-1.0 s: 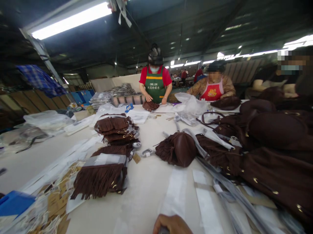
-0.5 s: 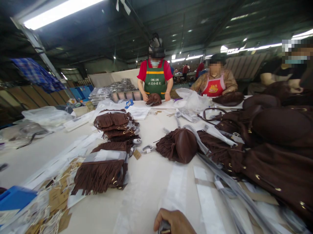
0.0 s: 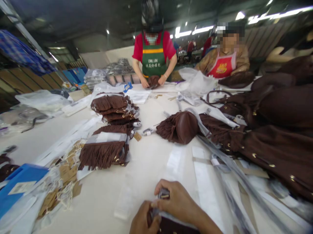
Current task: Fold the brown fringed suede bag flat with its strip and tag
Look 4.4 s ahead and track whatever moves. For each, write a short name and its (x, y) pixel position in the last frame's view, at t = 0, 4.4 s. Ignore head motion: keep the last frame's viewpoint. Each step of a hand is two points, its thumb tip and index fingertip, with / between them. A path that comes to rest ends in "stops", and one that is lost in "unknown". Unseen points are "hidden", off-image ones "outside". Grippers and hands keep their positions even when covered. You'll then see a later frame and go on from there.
right hand: (156, 203)/(158, 195) (255, 198)/(245, 194)

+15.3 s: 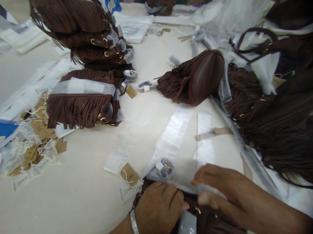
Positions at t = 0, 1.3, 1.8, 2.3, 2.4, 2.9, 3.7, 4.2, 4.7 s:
brown fringed suede bag with tag: (191, 215) (190, 227) outside outside outside outside outside outside outside
translucent white wrapping strip: (169, 140) (169, 140) (169, 140) (169, 140) (169, 140) (169, 140) (169, 140) outside outside
left hand: (186, 206)/(181, 202) (173, 196)/(173, 194) (176, 197)/(173, 194) outside/(178, 227) outside outside outside outside outside
right hand: (192, 181)/(187, 176) (176, 189)/(174, 200) (195, 204)/(189, 191) outside outside outside unknown

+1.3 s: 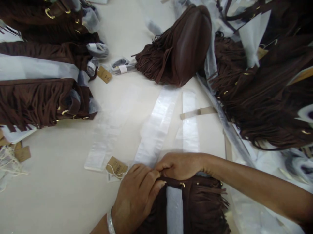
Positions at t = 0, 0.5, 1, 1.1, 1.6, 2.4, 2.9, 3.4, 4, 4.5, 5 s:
brown fringed suede bag with tag: (179, 207) (176, 227) outside outside outside outside outside outside outside outside outside
translucent white wrapping strip: (153, 133) (153, 133) (153, 133) (153, 133) (153, 133) (153, 133) outside outside stops
left hand: (161, 182)/(162, 181) (165, 182)/(162, 180) outside/(167, 212) outside outside outside outside outside outside outside outside
right hand: (164, 175)/(163, 185) (183, 184)/(177, 173) (202, 233)/(185, 217) outside outside outside outside outside outside outside outside

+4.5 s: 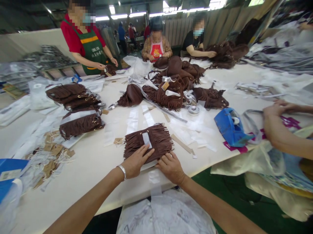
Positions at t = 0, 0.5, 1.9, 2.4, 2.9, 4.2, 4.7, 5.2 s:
brown fringed suede bag with tag: (148, 144) (147, 144) (144, 146) (144, 147) (144, 146) (141, 145) (142, 145) (144, 146)
translucent white wrapping strip: (155, 181) (155, 181) (152, 182) (155, 178) (152, 177) (148, 151) stops
left hand: (138, 165)/(154, 150) (151, 166)/(154, 151) (148, 163)/(152, 151) (149, 163)/(151, 151) (148, 162)/(151, 150) (145, 153)/(141, 143) (146, 149)/(145, 140) (147, 151)/(146, 140)
right hand: (157, 165)/(157, 161) (161, 167)/(162, 165) (156, 192)/(152, 190) (158, 189)/(160, 189) (154, 190)/(156, 191) (146, 139)/(149, 140) (146, 135)/(148, 134) (147, 121)/(148, 118)

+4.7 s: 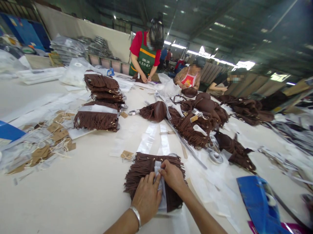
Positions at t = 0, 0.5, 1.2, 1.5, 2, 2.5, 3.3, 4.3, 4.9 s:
translucent white wrapping strip: (161, 187) (162, 188) (161, 179) (162, 181) (159, 178) stops
left hand: (160, 190)/(162, 175) (159, 191)/(162, 175) (161, 190)/(162, 173) (161, 189)/(162, 173) (163, 192)/(160, 185) (161, 192)/(160, 183) (159, 190)/(158, 175) (159, 187)/(155, 166) (158, 187)/(156, 167)
right hand: (163, 167)/(164, 167) (165, 147)/(167, 144) (159, 137)/(161, 138) (160, 139)/(161, 140) (161, 178)/(160, 179) (161, 183)/(160, 184) (161, 184)/(160, 185) (160, 186)/(158, 187) (159, 188)/(157, 188)

